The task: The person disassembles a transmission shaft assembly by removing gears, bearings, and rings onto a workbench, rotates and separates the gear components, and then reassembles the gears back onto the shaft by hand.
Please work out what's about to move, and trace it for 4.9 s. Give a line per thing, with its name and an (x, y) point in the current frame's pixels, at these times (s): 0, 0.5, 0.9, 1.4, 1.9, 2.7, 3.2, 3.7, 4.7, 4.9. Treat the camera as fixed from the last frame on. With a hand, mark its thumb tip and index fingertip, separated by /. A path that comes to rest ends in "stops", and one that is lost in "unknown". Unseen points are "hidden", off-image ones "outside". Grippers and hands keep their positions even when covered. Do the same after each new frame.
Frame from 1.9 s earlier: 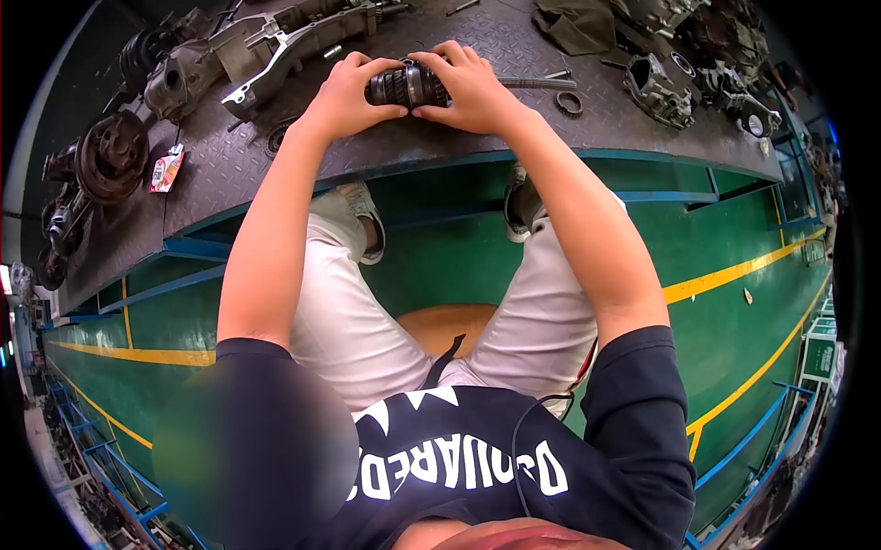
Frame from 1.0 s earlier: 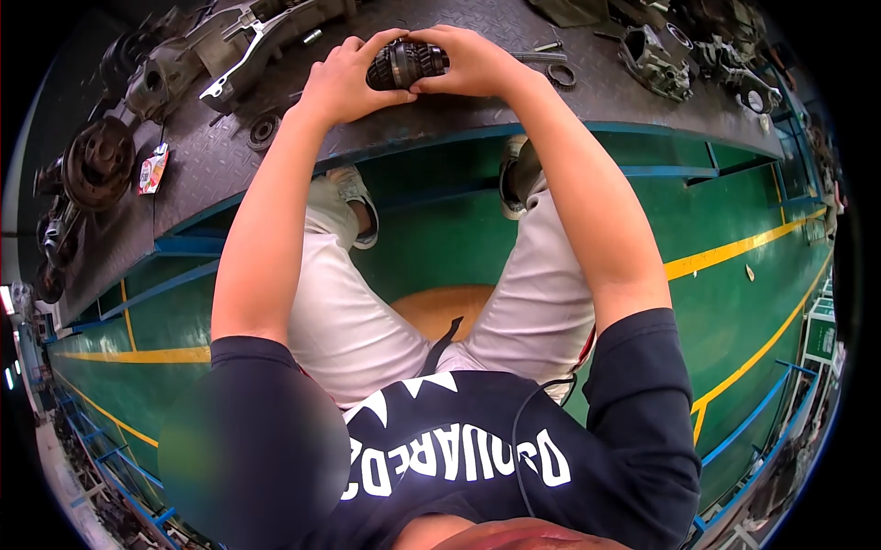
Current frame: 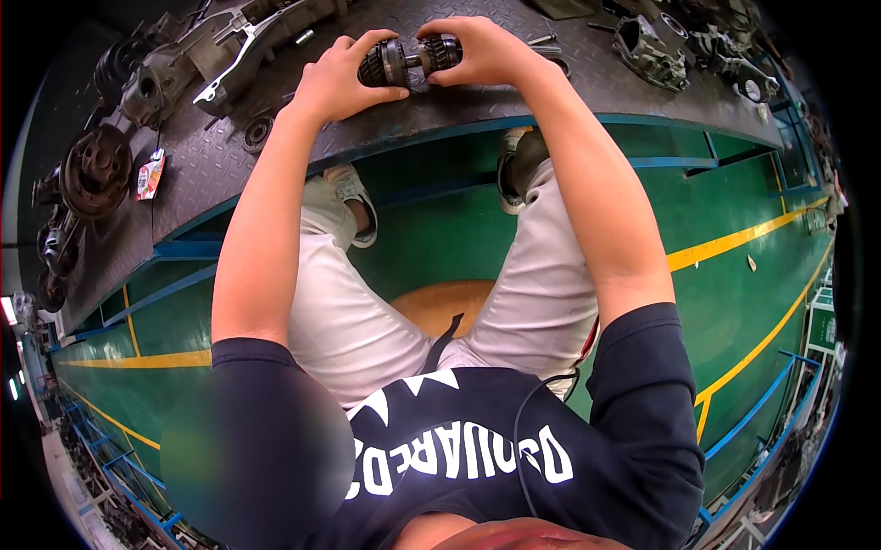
transmission shaft with gears: (406, 60) (427, 58) (428, 56) (424, 56) (424, 56) (431, 54) stops
dark helical gear: (440, 52) (508, 49) (515, 48) (498, 51) (506, 44) (509, 46) (516, 40) (513, 46) (548, 41) (553, 40)
right hand: (437, 73)/(421, 33) (504, 68)/(489, 27) (509, 66)/(492, 24) (493, 71)/(492, 43) (495, 59)/(496, 37) (490, 40)/(493, 22) (491, 36)/(496, 19) (502, 47)/(502, 23) (545, 57)/(533, 22) (547, 55)/(536, 22)

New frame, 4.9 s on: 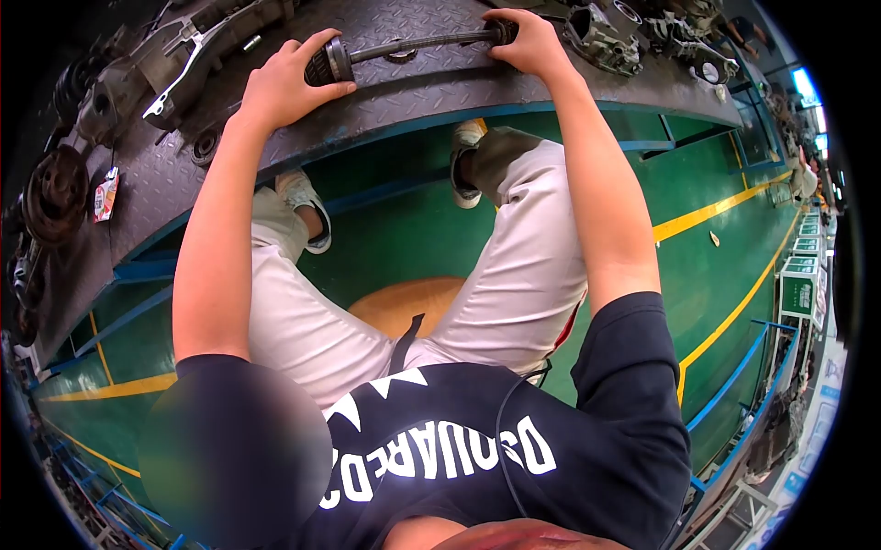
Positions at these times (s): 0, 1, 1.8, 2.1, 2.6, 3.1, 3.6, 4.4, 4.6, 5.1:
dark helical gear: (501, 32) (505, 37) (507, 45) stops
small metal bearing ring: hidden hidden (510, 41) (511, 41) (512, 40) (558, 49) hidden hidden hidden hidden
right hand: (495, 47)/(484, 14) (509, 50)/outside (494, 58)/(508, 2) (493, 62)/(506, 16) (502, 51)/(517, 32) (543, 44)/(565, 39) (506, 58)/(510, 47) (504, 57)/(509, 45) (502, 62)/(513, 30) (503, 72)/(509, 27)

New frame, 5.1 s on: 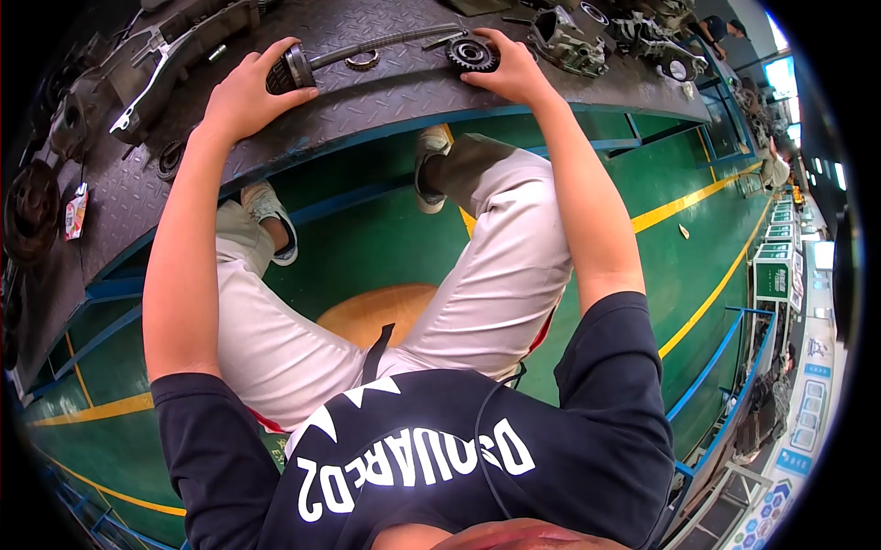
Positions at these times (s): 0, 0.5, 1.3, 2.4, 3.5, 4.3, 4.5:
dark helical gear: (472, 54) (447, 75) (427, 93) (444, 67) (477, 65) stops
right hand: (465, 77)/(472, 31) (455, 103)/(446, 57) (440, 115)/(422, 81) (445, 74)/(452, 59) (477, 55)/(479, 64) (479, 58)/(487, 58) (480, 57)/(487, 58)

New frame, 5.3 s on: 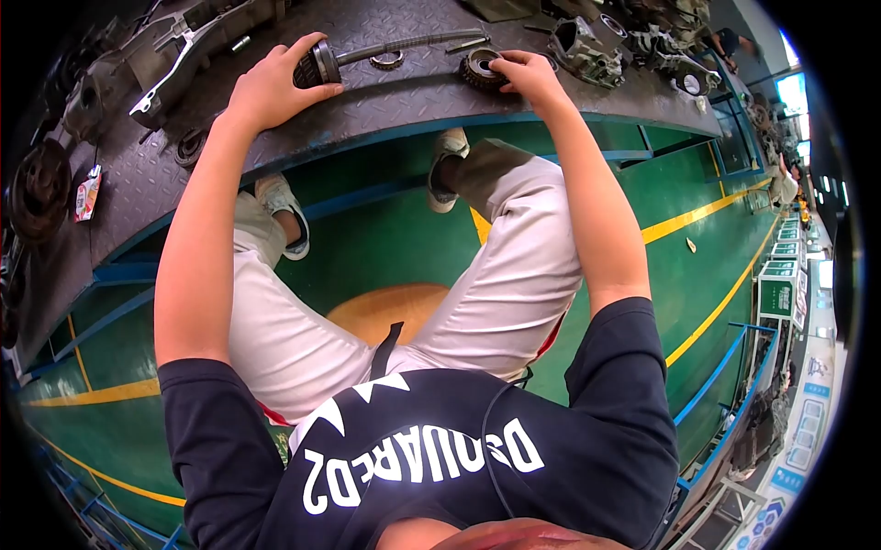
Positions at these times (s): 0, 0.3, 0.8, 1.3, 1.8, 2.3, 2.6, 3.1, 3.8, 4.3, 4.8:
transmission shaft with gears: (377, 49) (377, 50) (376, 50) (379, 50) (376, 50) (370, 51) (328, 64) (312, 68) (318, 69) stops
dark helical gear: (483, 69) (483, 67) (484, 66) (494, 52) (485, 35) stops
right hand: (490, 63)/(495, 56) (493, 62)/(491, 55) (479, 80)/(486, 46) (499, 62)/(516, 22) (505, 56)/(516, 24) (427, 55)/(405, 23) (327, 86)/(302, 33) (318, 87)/(299, 51) (323, 85)/(305, 52) (329, 89)/(318, 60) (333, 85)/(321, 54)

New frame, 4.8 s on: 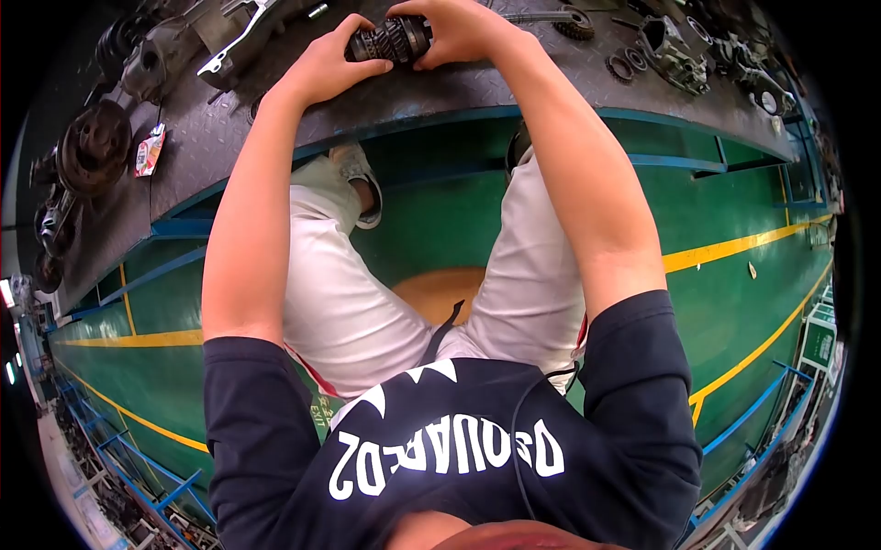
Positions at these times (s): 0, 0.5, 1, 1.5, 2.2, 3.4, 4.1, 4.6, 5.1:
transmission shaft with gears: (406, 37) (403, 43) (399, 41) (402, 44) (418, 40) (459, 36) (450, 27) stops
gear with synchronizer hub: (410, 37) (415, 42) hidden hidden (450, 33) (584, 32) (599, 44) (601, 42) (592, 44)

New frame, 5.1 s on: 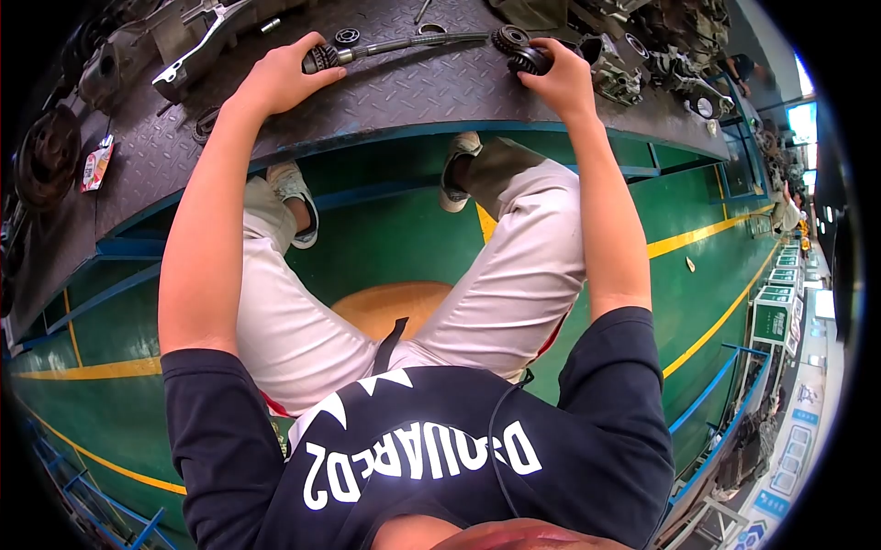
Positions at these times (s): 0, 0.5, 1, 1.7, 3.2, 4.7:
gear with synchronizer hub: (530, 62) (498, 57) (497, 67) stops
right hand: (523, 72)/(533, 41) (498, 69)/(494, 38) (501, 60)/(509, 38) (492, 41)/(512, 27) (491, 66)/(505, 34) (494, 29)/(515, 15)

